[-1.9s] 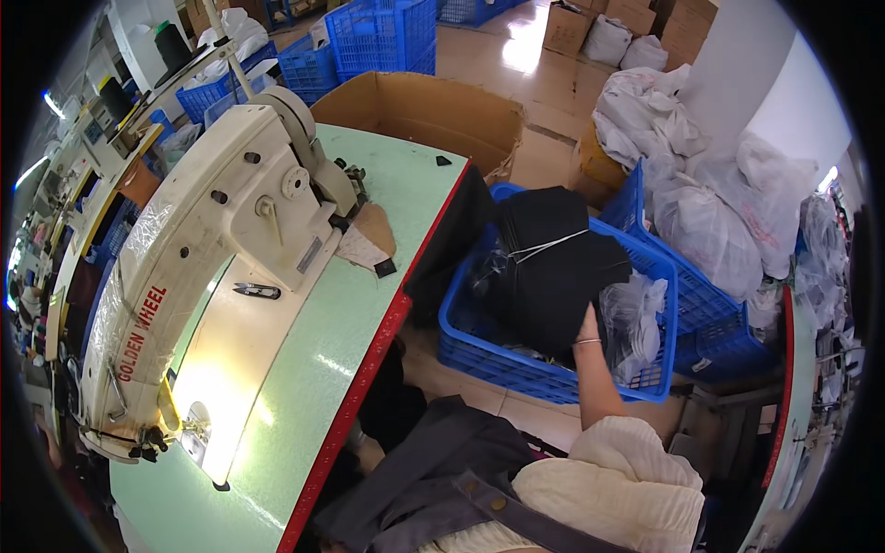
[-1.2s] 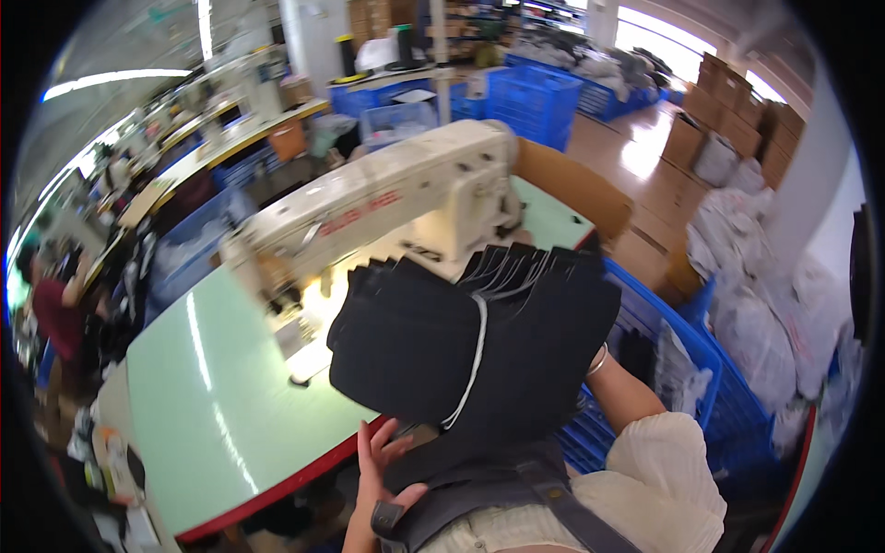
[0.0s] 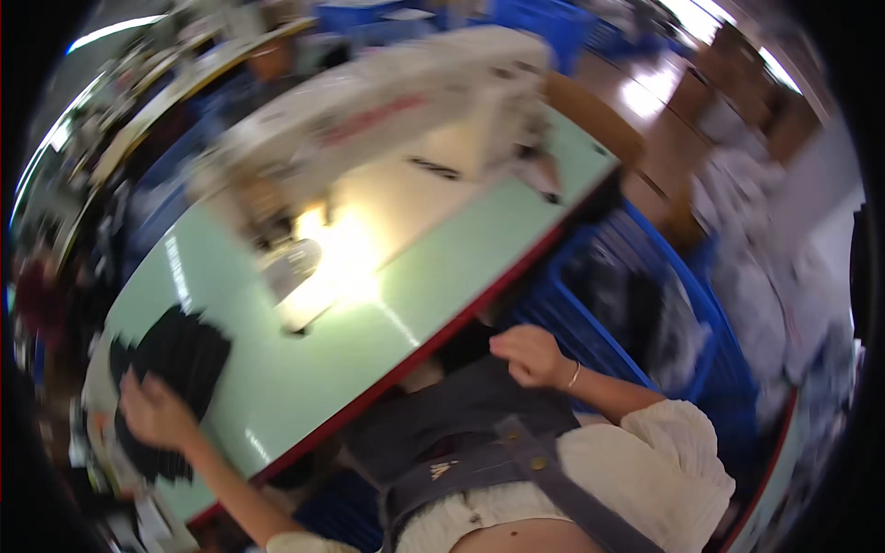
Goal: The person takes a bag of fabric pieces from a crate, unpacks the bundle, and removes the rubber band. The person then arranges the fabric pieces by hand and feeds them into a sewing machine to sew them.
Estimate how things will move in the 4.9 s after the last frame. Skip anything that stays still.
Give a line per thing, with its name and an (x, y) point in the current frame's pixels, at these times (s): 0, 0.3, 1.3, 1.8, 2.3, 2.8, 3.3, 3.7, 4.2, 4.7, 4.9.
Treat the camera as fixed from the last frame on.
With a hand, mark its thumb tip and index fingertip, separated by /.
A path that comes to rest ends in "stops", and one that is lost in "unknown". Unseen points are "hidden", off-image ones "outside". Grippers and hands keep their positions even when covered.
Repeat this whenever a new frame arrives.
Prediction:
clear plastic bag: (603, 288) (600, 293) (649, 275) (588, 317) (565, 377) (541, 403) (525, 393) (532, 401) stops
left hand: (146, 374)/(130, 367) (169, 411)/(153, 402) (470, 378)/(477, 367) (551, 381)/(566, 358) (594, 416)/(584, 401) (575, 423)/(568, 393) (588, 386)/(583, 368) (583, 395)/(590, 371) (584, 386)/(579, 374) (582, 396)/(579, 391) (580, 402)/(582, 401)
right hand: (513, 356)/(498, 350) (617, 322)/(625, 306) (714, 265)/(710, 275) (634, 261)/(649, 285) (543, 279)/(557, 284) (465, 342)/(446, 329) (600, 389)/(603, 377) (615, 371)/(607, 370) (606, 386)/(610, 376) (606, 391)/(610, 386) (605, 389)/(608, 386)

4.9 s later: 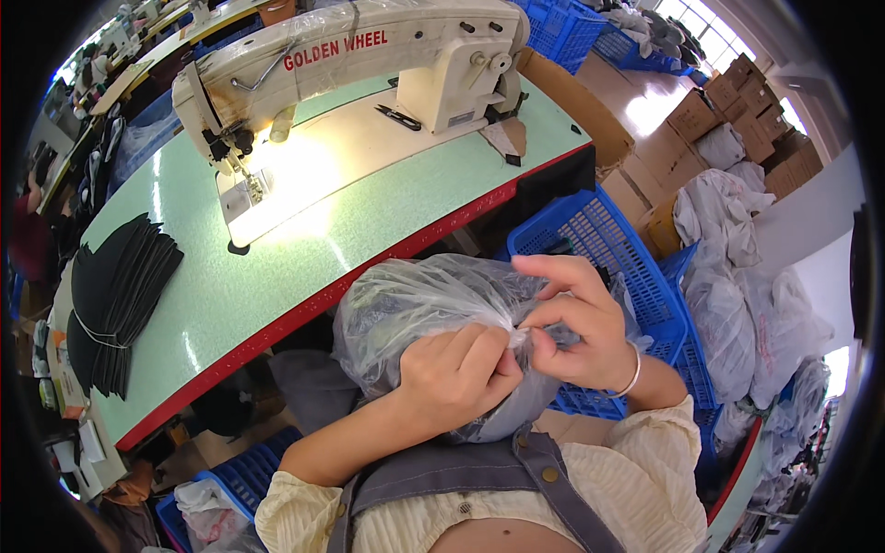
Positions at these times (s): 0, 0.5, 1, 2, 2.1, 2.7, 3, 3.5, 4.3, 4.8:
clear plastic bag: (445, 339) (449, 337) (448, 343) (444, 315) (448, 314) (449, 333) (452, 325) (473, 375) (495, 350) (484, 364)
large stack of curved black fabric pieces: hidden hidden hidden (435, 338) (435, 338) (435, 338) (435, 338) (435, 338) (499, 351) (495, 377)
left hand: (501, 348)/(499, 342) (493, 354)/(499, 341) (466, 371)/(497, 322) (397, 403)/(326, 385) (398, 402)/(330, 394) (424, 415)/(426, 402) (455, 517)/(505, 486) (472, 485)/(437, 426) (539, 377)/(507, 299) (527, 376)/(504, 307)
right hand: (530, 338)/(531, 332) (530, 345)/(540, 335) (553, 342)/(544, 337) (522, 348)/(487, 332) (523, 350)/(488, 336) (550, 397)/(528, 383) (525, 445)/(482, 432) (631, 415)/(623, 392) (564, 371)/(500, 308) (575, 381)/(546, 336)

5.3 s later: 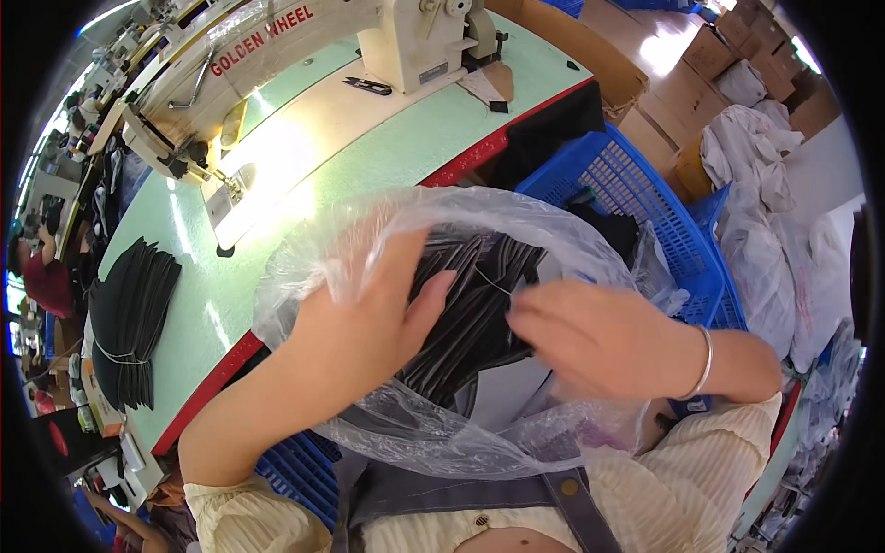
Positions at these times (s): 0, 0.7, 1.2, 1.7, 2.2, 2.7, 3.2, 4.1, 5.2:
clear plastic bag: (463, 332) (456, 352) (464, 362) (426, 336) (392, 373) (389, 387) (340, 420) (346, 352) (331, 352)
large stack of curved black fabric pieces: (467, 325) (469, 380) (478, 381) (488, 329) (494, 320) (484, 352) (471, 308) (454, 304) (519, 221)
left hand: (444, 285)/(431, 217) (425, 365)/(419, 310) (396, 375)/(403, 346) (496, 340)/(495, 320) (458, 326)/(466, 292) (428, 351)/(434, 326) (374, 345)/(446, 309) (452, 355)/(400, 299) (502, 335)/(416, 239)
right hand: (555, 366)/(519, 338) (551, 371)/(502, 338) (544, 380)/(502, 342) (573, 402)/(567, 392) (567, 397)/(596, 379) (606, 380)/(612, 362) (575, 299)/(556, 257) (557, 298)/(563, 274) (586, 232)/(573, 195)

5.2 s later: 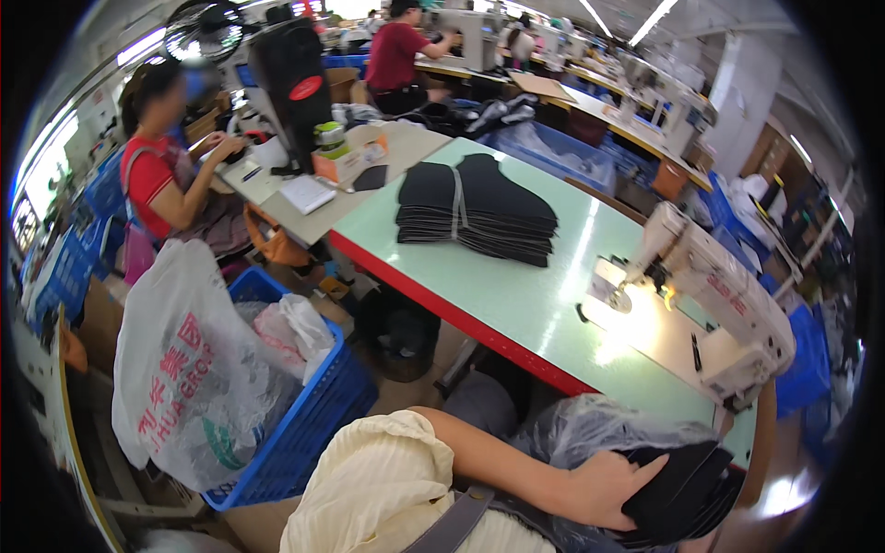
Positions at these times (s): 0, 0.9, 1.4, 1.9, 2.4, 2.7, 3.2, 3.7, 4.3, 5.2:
clear plastic bag: (602, 442) (607, 503) (607, 503) (607, 503) (607, 503) (607, 503) (607, 503) (617, 465) (623, 483) (624, 474)
large stack of curved black fabric pieces: (678, 491) (693, 523) (763, 357) (663, 402) (640, 417) (643, 408) (636, 386) (641, 387) (647, 388) (650, 367)
thin rubber band: hidden hidden hidden (733, 397) (691, 410) (704, 408) (712, 361) (717, 369) stops
left hand: (620, 523)/(661, 451) outside/(701, 535) unknown
right hand: (674, 527)/(687, 508) (673, 531)/(673, 512) (728, 432)/(722, 410) (666, 455)/(658, 437) (651, 460)/(642, 444) (654, 452)/(644, 435) (679, 418)/(667, 402) (560, 515)/(573, 477) (592, 549)/(601, 531) (636, 551)/(633, 552)

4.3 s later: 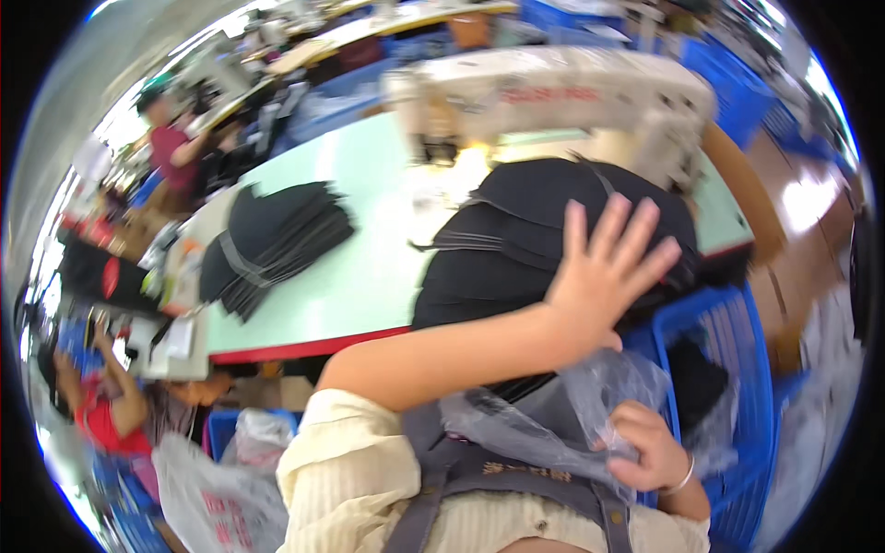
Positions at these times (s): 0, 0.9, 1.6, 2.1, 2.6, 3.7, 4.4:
clear plastic bag: (567, 412) (577, 382) (786, 452) (738, 473) (717, 357) (668, 352) (679, 349)
large stack of curved black fabric pieces: (553, 249) (538, 227) (549, 230) (551, 224) (549, 227) (539, 237) (538, 241)
thin rubber band: (603, 182) (603, 182) (603, 182) (603, 182) (603, 182) (603, 182) (577, 238)
left hand: (615, 330)/(671, 245) (560, 295)/(617, 279) (508, 320)/(570, 287) (504, 324)/(564, 292) (503, 306)/(550, 267) (440, 350)/(444, 314) (488, 321)/(517, 304)
right hand: (600, 476)/(601, 449) (661, 446)/(661, 445) unknown

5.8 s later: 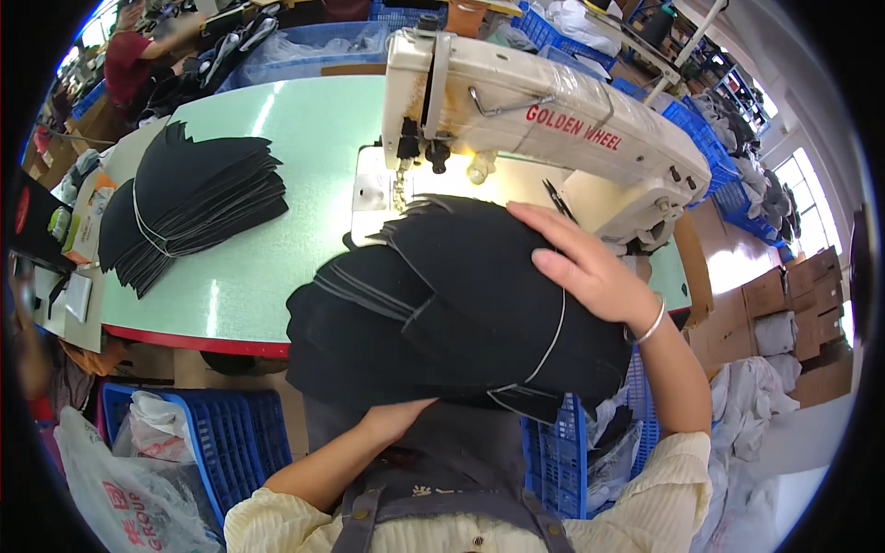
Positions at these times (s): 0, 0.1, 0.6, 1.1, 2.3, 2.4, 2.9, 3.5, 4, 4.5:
large stack of curved black fabric pieces: (456, 307) (462, 302) (482, 280) (502, 279) (523, 289) (523, 289) (508, 284) (492, 290) stops
thin rubber band: (560, 325) (563, 314) (582, 310) (559, 301) (562, 201) (571, 204) hidden hidden hidden hidden
left hand: (438, 386)/(439, 362) (435, 385)/(438, 370) (476, 370)/(499, 366) (577, 298)/(566, 212) (576, 320)/(575, 233) (582, 328)/(582, 242) (594, 340)/(590, 254) (607, 337)/(594, 252) (608, 333)/(593, 249) (601, 313)/(582, 233)
right hand: (535, 261)/(517, 212) (539, 244)/(520, 206) (558, 247)/(534, 192) (598, 340)/(607, 317) (654, 218)/(633, 213) (644, 207)/(623, 208) (641, 14)/(616, 18) outside/(417, 1) (445, 30)/outside outside

